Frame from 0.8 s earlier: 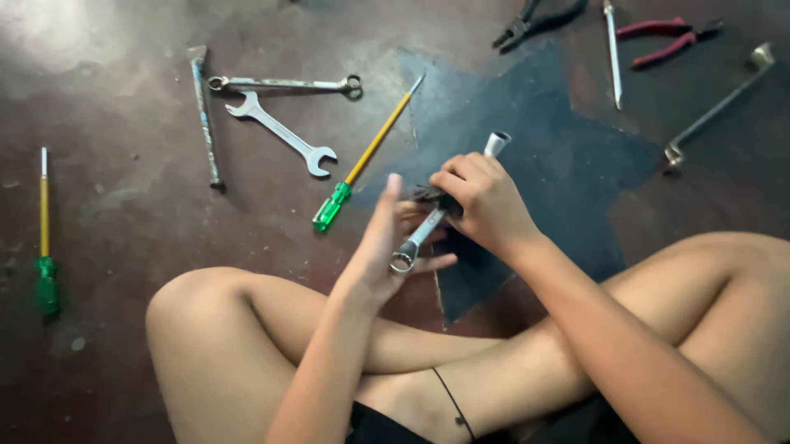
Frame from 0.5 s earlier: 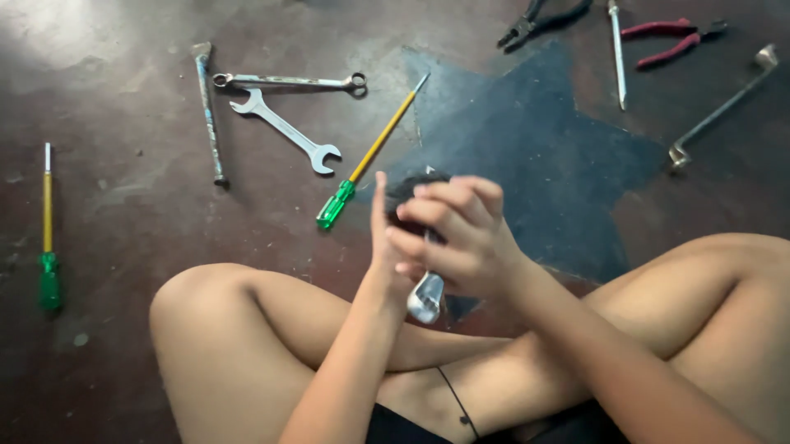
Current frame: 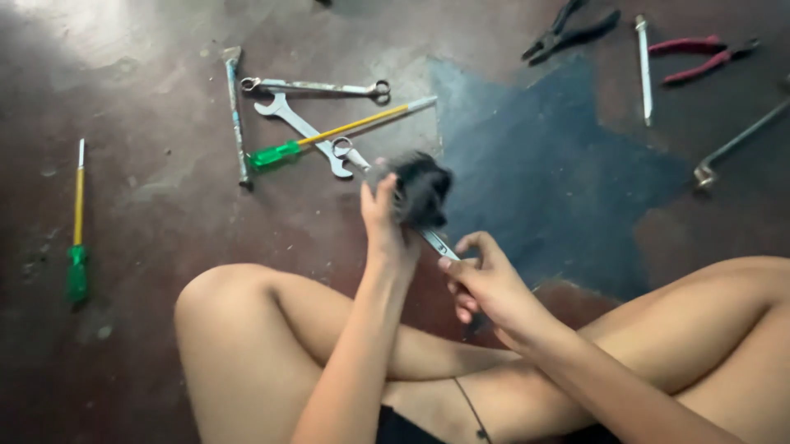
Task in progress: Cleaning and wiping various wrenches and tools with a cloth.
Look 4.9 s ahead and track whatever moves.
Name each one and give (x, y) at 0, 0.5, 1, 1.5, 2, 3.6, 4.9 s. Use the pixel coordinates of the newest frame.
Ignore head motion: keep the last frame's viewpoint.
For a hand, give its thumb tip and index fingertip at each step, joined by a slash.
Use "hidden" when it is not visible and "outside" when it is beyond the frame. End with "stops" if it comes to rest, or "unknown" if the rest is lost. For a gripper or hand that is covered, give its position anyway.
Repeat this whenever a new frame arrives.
long silver ring wrench: (420, 227) (415, 229) (458, 147) (388, 228) (391, 226) (420, 253) (411, 230)
dark grey cloth: (416, 190) (347, 170) (348, 186) (330, 186) (410, 238) (392, 202) (407, 218)
left hand: (386, 174)/(386, 158) (268, 173)/(314, 147) (276, 182)/(321, 151) (282, 163)/(312, 167) (380, 187)/(385, 195) (377, 168)/(380, 173) (387, 189)/(394, 195)
right hand: (442, 261)/(458, 258) (474, 265)/(474, 259) (490, 272)/(508, 260) (452, 286)/(454, 283) (451, 276)/(450, 264) (451, 290)/(466, 287) (445, 273)/(452, 278)

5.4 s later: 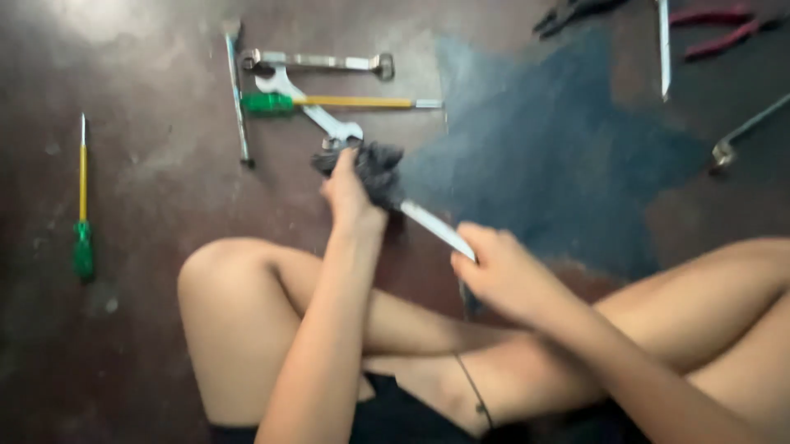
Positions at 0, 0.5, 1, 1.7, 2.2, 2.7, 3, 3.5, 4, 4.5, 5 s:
long silver ring wrench: (422, 217) (428, 196) (417, 210) (409, 194) (496, 186) (579, 193) (593, 158) (584, 166) (464, 154) (405, 211) (542, 214)
dark grey cloth: (370, 170) (440, 195) (396, 179) (399, 173) (489, 252) (499, 288) (512, 167) (467, 167) (353, 164) (332, 163) (244, 193)
left hand: (364, 151)/(368, 150) (401, 156)/(407, 157) (372, 150)/(384, 152) (367, 145)/(377, 144) (496, 205)/(501, 212) (530, 265)/(533, 232) (503, 193)/(505, 161) (479, 179)/(461, 147) (357, 148)/(346, 134) (320, 160)/(321, 149) (257, 193)/(259, 176)
right hand: (452, 255)/(463, 261) (448, 233)/(454, 235) (450, 241)/(452, 241) (443, 234)/(441, 236) (557, 105)/(531, 137) (704, 66)/(664, 132) (742, 82)/(686, 130) (717, 114)/(689, 147) (582, 141)/(556, 162) (479, 247)/(477, 260) (540, 228)/(521, 191)

